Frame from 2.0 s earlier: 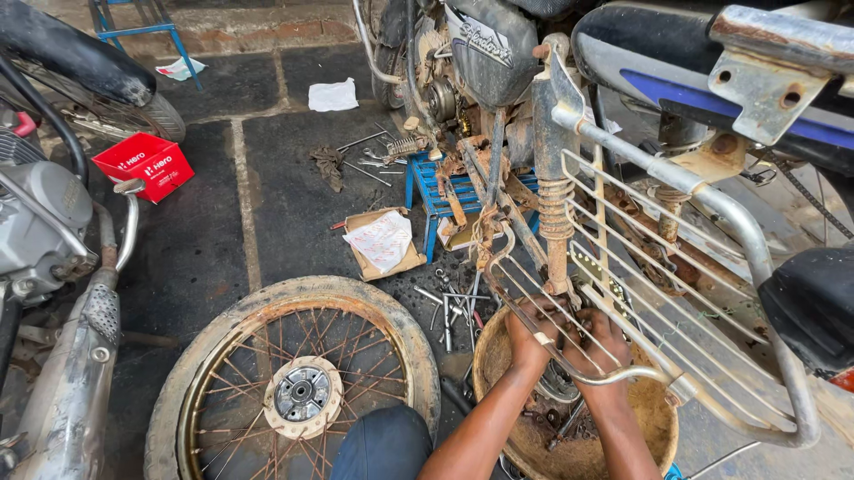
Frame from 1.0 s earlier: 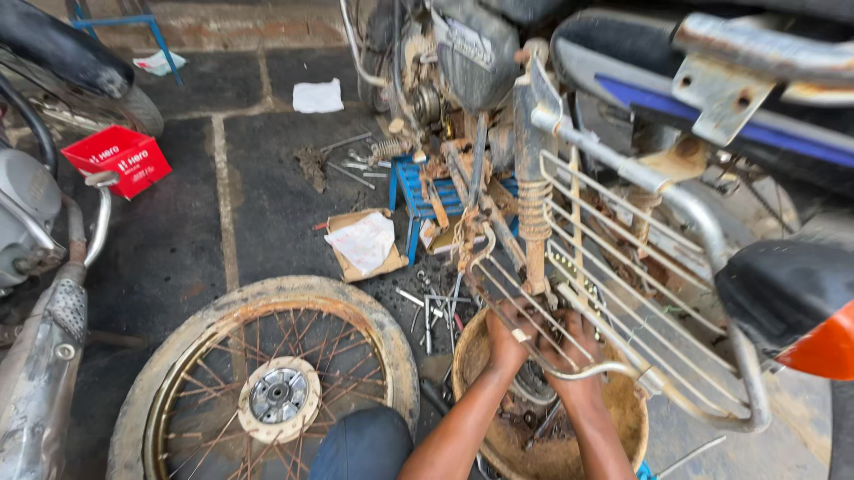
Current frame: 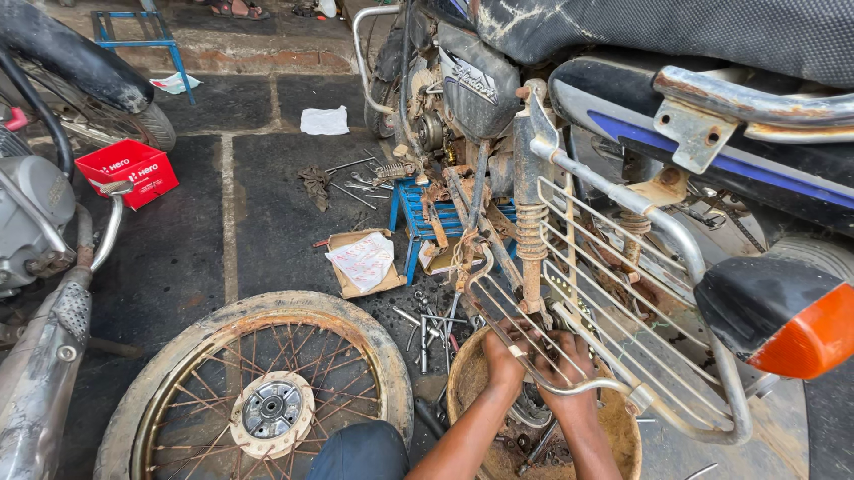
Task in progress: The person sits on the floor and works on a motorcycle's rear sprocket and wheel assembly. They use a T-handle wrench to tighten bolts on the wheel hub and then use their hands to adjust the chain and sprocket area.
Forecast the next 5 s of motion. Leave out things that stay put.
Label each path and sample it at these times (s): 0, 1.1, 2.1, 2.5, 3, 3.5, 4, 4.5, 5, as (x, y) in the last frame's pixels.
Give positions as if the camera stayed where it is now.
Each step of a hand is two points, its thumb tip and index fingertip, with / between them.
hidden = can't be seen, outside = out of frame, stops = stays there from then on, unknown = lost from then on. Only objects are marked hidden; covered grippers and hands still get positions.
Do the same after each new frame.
rear sprocket and hub assembly: (536, 388) (544, 365) (537, 375) (536, 370) stops
metal drive chain: (571, 299) (571, 299) (590, 318) (587, 316) (587, 319) (581, 313) (583, 315) (588, 316) (596, 319)
right hand: (542, 352)/(554, 336) (528, 437)/(538, 427) (540, 400)/(554, 353) (534, 394)/(549, 348) (535, 400)/(547, 351) (531, 398)/(546, 347) (530, 402)/(548, 349) (529, 384)/(543, 344) (537, 381)/(544, 341)

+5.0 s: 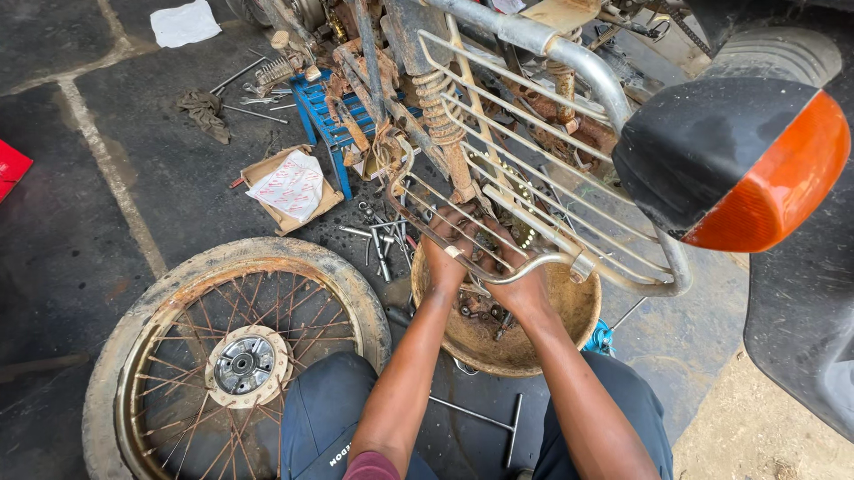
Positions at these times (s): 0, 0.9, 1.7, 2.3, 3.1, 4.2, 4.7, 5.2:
left hand: (471, 225)/(469, 210) (476, 217)/(472, 217) (477, 220)/(467, 213) (475, 222)/(467, 208) (471, 210)/(473, 221) (470, 209)/(466, 231) (477, 217)/(471, 216) (475, 219)/(469, 216)

